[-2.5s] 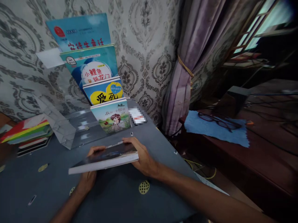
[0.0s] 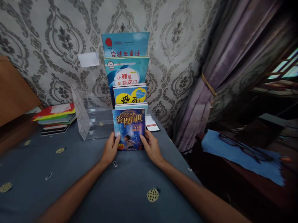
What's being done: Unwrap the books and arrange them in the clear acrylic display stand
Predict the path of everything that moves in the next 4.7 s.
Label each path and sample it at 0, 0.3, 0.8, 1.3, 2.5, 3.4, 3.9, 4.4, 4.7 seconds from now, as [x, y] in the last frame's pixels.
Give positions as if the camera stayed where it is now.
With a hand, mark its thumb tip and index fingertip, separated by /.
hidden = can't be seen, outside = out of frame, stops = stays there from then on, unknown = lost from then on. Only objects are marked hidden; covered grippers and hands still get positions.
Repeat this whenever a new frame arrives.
dark blue book with gold title: [129, 129] [129, 130] [130, 124] [130, 116] [129, 111] [128, 116] [129, 119] stops
left hand: [120, 136]/[119, 140] [120, 135]/[119, 140] [122, 131]/[121, 134] [122, 124]/[121, 127] [118, 118]/[117, 117] [118, 121]/[115, 116] [119, 123]/[117, 115] stops
right hand: [140, 135]/[139, 132] [140, 135]/[138, 131] [142, 130]/[140, 126] [142, 121]/[140, 119] [141, 116]/[140, 113] [141, 118]/[141, 119] [144, 122]/[141, 121] [146, 124]/[143, 116] [143, 127]/[143, 116]

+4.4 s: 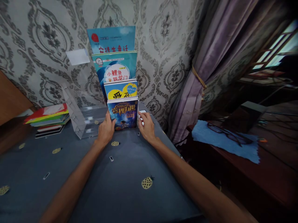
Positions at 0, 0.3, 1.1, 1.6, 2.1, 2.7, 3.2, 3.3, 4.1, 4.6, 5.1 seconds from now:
left hand: [114, 119]/[110, 110] [114, 120]/[110, 110] [116, 121]/[111, 115] [115, 122]/[113, 121] stops
right hand: [140, 119]/[136, 112] [138, 122]/[137, 111] [136, 123]/[138, 112] [135, 123]/[137, 112] [136, 123]/[139, 112] [137, 123]/[139, 112] [136, 124]/[139, 112] stops

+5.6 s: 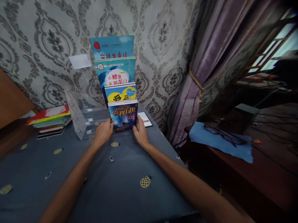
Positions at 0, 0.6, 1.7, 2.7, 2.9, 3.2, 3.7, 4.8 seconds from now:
left hand: [112, 123]/[112, 123] [104, 141]/[105, 142] [115, 153]/[119, 151] [63, 113]/[62, 111] [68, 112]/[66, 111] [66, 114]/[63, 115] [65, 115]/[59, 115] [50, 131]/[55, 121]
right hand: [134, 126]/[136, 115] [135, 133]/[136, 125] [110, 155]/[106, 144] [114, 150]/[109, 153] stops

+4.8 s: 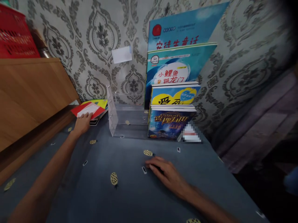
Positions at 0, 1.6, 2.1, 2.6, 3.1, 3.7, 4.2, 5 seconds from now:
thin red book with pink text panel: [88, 110] [88, 147] [89, 157] [107, 184] [142, 188] [161, 187] [162, 186] [159, 187]
left hand: [88, 122]/[93, 114] [83, 138]/[83, 132] [87, 142]/[86, 135] [109, 159]/[109, 147] [137, 160]/[135, 147] [149, 158]/[151, 148] [149, 159]/[151, 149] [150, 161]/[151, 150]
right hand: [150, 165]/[144, 165] [149, 166]/[143, 166] [149, 167]/[143, 166] [149, 167]/[143, 166] [151, 166]/[145, 165] [156, 159]/[153, 148] [160, 159]/[161, 147] [171, 163]/[166, 158]

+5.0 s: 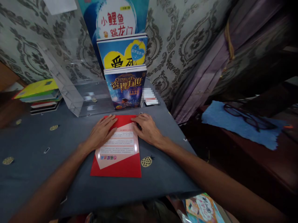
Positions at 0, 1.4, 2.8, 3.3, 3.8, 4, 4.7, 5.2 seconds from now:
thin red book with pink text panel: [118, 144] [103, 140] [103, 139] [103, 139] [103, 140] [102, 138] [109, 145] [112, 143]
left hand: [115, 128]/[117, 119] [129, 142]/[124, 140] [129, 140]/[126, 140] [129, 141]/[126, 140] [130, 142]/[126, 141] [126, 140]/[125, 140] [105, 128]/[101, 127] [105, 127]/[100, 129]
right hand: [133, 124]/[130, 122] [131, 121]/[127, 124] [131, 122]/[134, 131] [131, 122]/[134, 133] [128, 132]/[128, 134] [129, 142]/[127, 138] [133, 125]/[131, 127] [128, 121]/[129, 123]

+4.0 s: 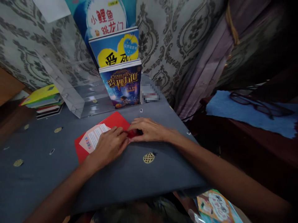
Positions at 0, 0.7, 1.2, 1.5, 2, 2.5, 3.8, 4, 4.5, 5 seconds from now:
thin red book with pink text panel: [102, 136] [111, 143] [113, 141] [113, 140] [115, 135] stops
left hand: [127, 137]/[126, 137] [105, 127]/[102, 127] [106, 126]/[101, 128] [105, 126]/[101, 130] [104, 122]/[100, 127] [131, 161]/[129, 148] [128, 154]/[130, 149] [127, 154]/[130, 148] [127, 154]/[129, 148] [130, 156]/[129, 150]
right hand: [130, 139]/[128, 136] [134, 122]/[131, 124] [128, 118]/[129, 121] [126, 124]/[125, 123] [125, 118]/[121, 114] [125, 117]/[121, 115] [131, 135]/[123, 135] [131, 135]/[123, 135] [132, 136]/[124, 136] [132, 145]/[125, 148]

